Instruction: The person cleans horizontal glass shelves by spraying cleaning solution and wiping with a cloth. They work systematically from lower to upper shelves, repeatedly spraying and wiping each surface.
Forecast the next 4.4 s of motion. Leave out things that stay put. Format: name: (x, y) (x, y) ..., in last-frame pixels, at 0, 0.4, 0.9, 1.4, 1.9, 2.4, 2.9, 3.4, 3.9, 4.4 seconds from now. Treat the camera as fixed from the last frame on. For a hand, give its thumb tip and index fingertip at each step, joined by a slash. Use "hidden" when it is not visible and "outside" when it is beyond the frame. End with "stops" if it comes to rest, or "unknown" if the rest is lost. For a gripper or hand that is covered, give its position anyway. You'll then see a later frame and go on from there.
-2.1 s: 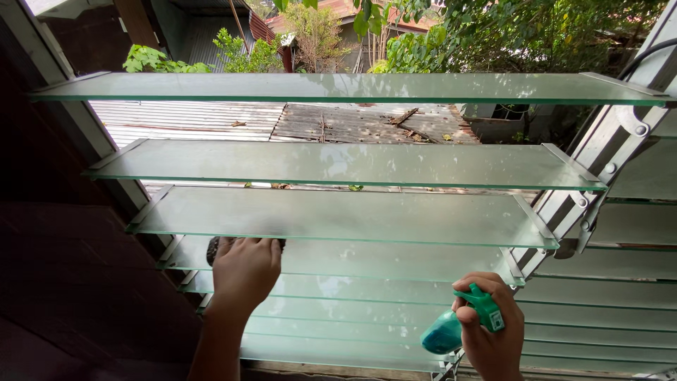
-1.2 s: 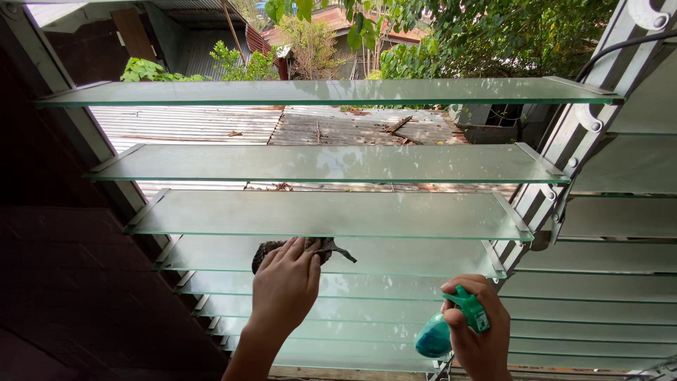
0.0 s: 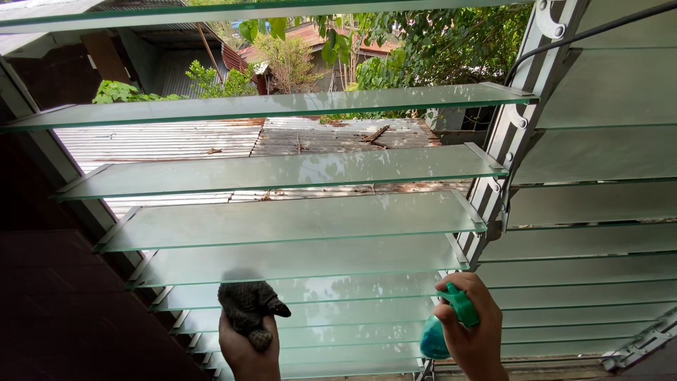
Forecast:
dark gray cleaning cloth: (248, 304) (338, 274) (363, 284) (363, 268) (422, 264) (434, 314) (266, 185) (294, 187) (282, 177) (333, 178)
green spray bottle: (443, 325) (444, 328) (455, 332) (471, 336) (510, 345) (505, 348) (455, 299) (452, 256) (469, 246) (477, 254)
left hand: (225, 301)/(238, 285) (308, 271)/(316, 257) (332, 276)/(342, 261) (343, 268)/(352, 256) (409, 256)/(416, 247) (410, 297)/(431, 294) (266, 203)/(256, 170) (319, 171)/(315, 175) (306, 184)/(298, 182) (369, 176)/(358, 170)
right hand: (436, 300)/(444, 287) (440, 304)/(446, 288) (456, 311)/(458, 292) (480, 313)/(478, 297) (524, 321)/(517, 302) (514, 316)/(511, 303) (466, 269)/(474, 243) (471, 189)/(461, 157) (490, 175)/(480, 151) (505, 181)/(488, 159)

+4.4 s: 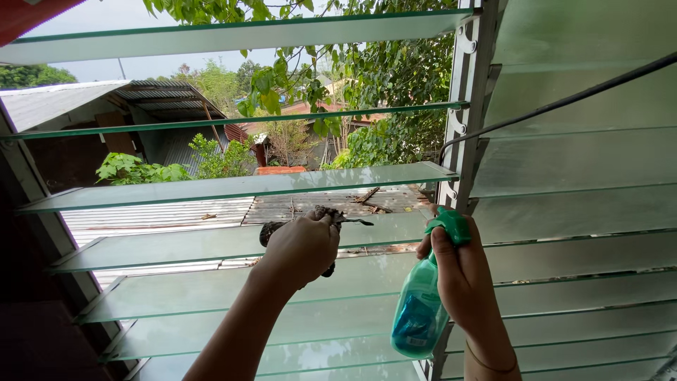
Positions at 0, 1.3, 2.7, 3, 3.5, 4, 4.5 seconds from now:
dark gray cleaning cloth: (307, 231) (388, 233) (210, 239) (115, 246) (120, 243) (134, 239) (162, 242)
green spray bottle: (423, 296) (444, 312) (309, 308) (312, 312) (307, 315) (278, 320) (308, 324)
left hand: (337, 229)/(330, 224) (419, 251)/(413, 236) (223, 241)/(225, 232) (121, 241)/(120, 231) (132, 241)/(132, 244) (152, 235)/(149, 239) (197, 228)/(198, 233)
right hand: (440, 233)/(429, 214) (477, 248)/(469, 227) (299, 237)/(299, 234) (305, 244)/(303, 243) (303, 243)/(300, 241) (268, 243)/(267, 244) (308, 249)/(309, 255)

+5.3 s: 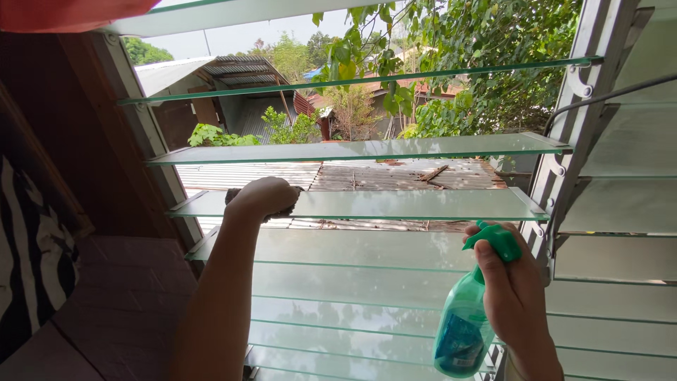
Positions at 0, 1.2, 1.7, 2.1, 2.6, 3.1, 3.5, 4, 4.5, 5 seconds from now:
dark gray cleaning cloth: (264, 203) (457, 198) (479, 191) (443, 192) (355, 198) (286, 200) (221, 199) (195, 220) (246, 228) (231, 217)
green spray bottle: (469, 311) (533, 323) (545, 332) (512, 330) (480, 321) (443, 316) (442, 316) (440, 323) (422, 322) (438, 332)
left hand: (292, 193)/(284, 209) (482, 194)/(471, 201) (531, 215)/(518, 195) (470, 217)/(465, 189) (374, 220)/(376, 195) (300, 226)/(305, 198) (231, 222)/(230, 193) (190, 249)/(176, 213) (201, 238)/(229, 208) (197, 209)/(204, 191)
right hand: (484, 243)/(471, 234) (566, 253)/(551, 243) (592, 269)/(574, 259) (549, 269)/(535, 261) (515, 263)/(501, 259) (468, 259)/(459, 249) (469, 258)/(458, 249) (468, 262)/(457, 254) (445, 263)/(436, 252) (462, 277)/(452, 265)

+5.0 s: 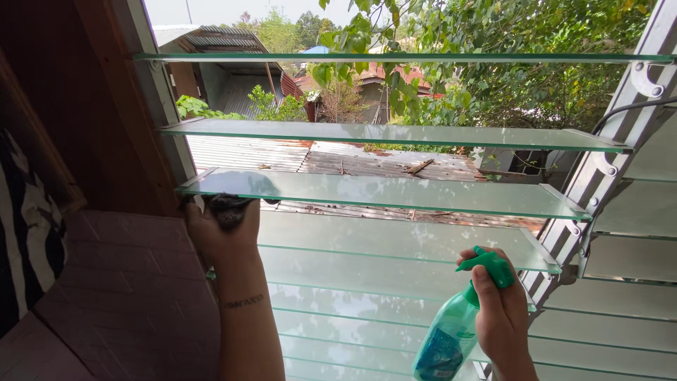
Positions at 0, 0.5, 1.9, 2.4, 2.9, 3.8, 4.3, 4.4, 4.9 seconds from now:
dark gray cleaning cloth: (230, 199) (220, 194) (342, 200) (433, 208) (391, 210) (497, 220) (512, 208) (509, 205) (502, 225)
green spray bottle: (454, 323) (464, 337) (477, 340) (523, 357) (555, 370) (552, 374) outside outside outside
left hand: (191, 188)/(200, 169) (176, 194)/(193, 172) (365, 200)/(349, 179) (417, 193)/(422, 183) (368, 198)/(373, 185) (485, 198)/(498, 191) (505, 185)/(512, 178) (502, 182)/(512, 177) (483, 211)/(509, 194)
right hand: (480, 268)/(468, 256) (490, 276)/(476, 267) (513, 289)/(500, 275) (570, 306)/(554, 293) (613, 326)/(591, 310) (603, 325)/(584, 308) (645, 337)/(623, 321) (649, 339)/(626, 321) (623, 339)/(601, 322)

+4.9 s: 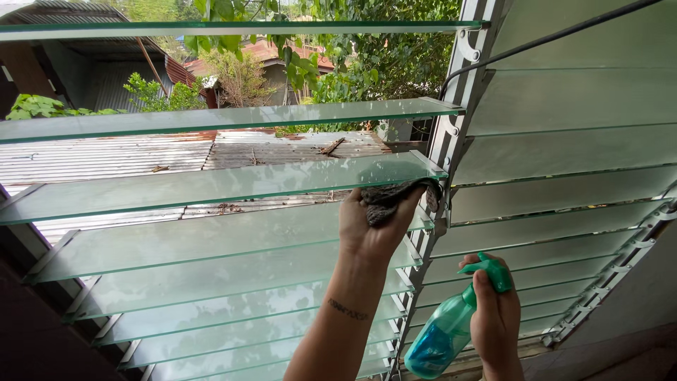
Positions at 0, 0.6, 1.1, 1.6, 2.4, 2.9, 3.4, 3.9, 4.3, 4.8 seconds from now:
dark gray cleaning cloth: (389, 193) (286, 192) (247, 193) (220, 208) (73, 218) outside outside (59, 192) (55, 189) (64, 190)
green spray bottle: (449, 325) (430, 319) (394, 312) (373, 313) (374, 315) (360, 311) (346, 310) (351, 317) (367, 322) (388, 316)
left hand: (373, 182)/(391, 163) (270, 179)/(279, 156) (226, 183)/(234, 165) (183, 217)/(194, 192) (4, 227)/(33, 195) (24, 249)/outside (43, 219)/(5, 201) (88, 182)/(86, 182) (98, 173)/(94, 183) (107, 176)/(110, 188)
right hand: (483, 272)/(469, 261) (459, 265)/(448, 253) (420, 259)/(410, 249) (395, 261)/(388, 249) (396, 265)/(389, 253) (379, 263)/(372, 252) (365, 261)/(357, 251) (367, 268)/(358, 259) (384, 273)/(376, 263) (414, 270)/(404, 262)

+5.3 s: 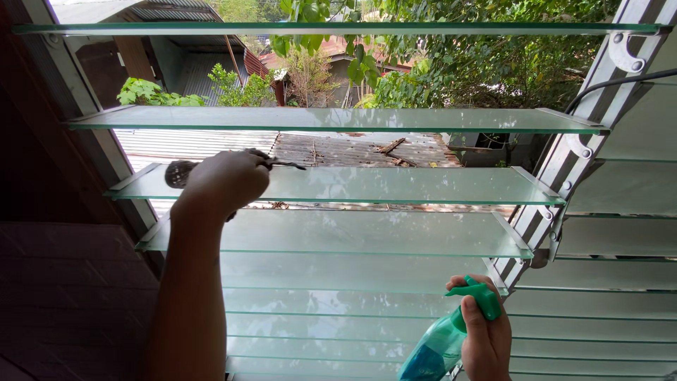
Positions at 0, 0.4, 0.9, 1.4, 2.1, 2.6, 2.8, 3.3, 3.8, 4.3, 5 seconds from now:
dark gray cleaning cloth: (217, 173) (246, 173) (320, 178) (390, 194) (538, 201) (494, 177) (497, 176) (420, 174) (362, 178) (298, 177) (301, 216)
green spray bottle: (442, 339) (438, 334) (469, 320) (494, 329) (495, 335) (489, 324) (473, 319) (468, 326) (449, 324) (443, 328) (422, 326)
left hand: (250, 175)/(253, 187) (282, 172)/(281, 178) (358, 192)/(349, 163) (430, 231)/(429, 199) (536, 234)/(569, 199) (560, 193)/(503, 196) (527, 183)/(503, 200) (439, 180)/(429, 192) (370, 173)/(362, 198) (306, 172)/(295, 205) (328, 223)/(322, 217)
right hand: (471, 296)/(459, 282) (469, 288)/(457, 273) (513, 279)/(499, 266) (539, 291)/(531, 270) (536, 297)/(520, 276) (539, 289)/(526, 268) (523, 281)/(510, 260) (513, 287)/(502, 270) (486, 286)/(478, 266) (476, 287)/(467, 270) (452, 286)/(444, 269)

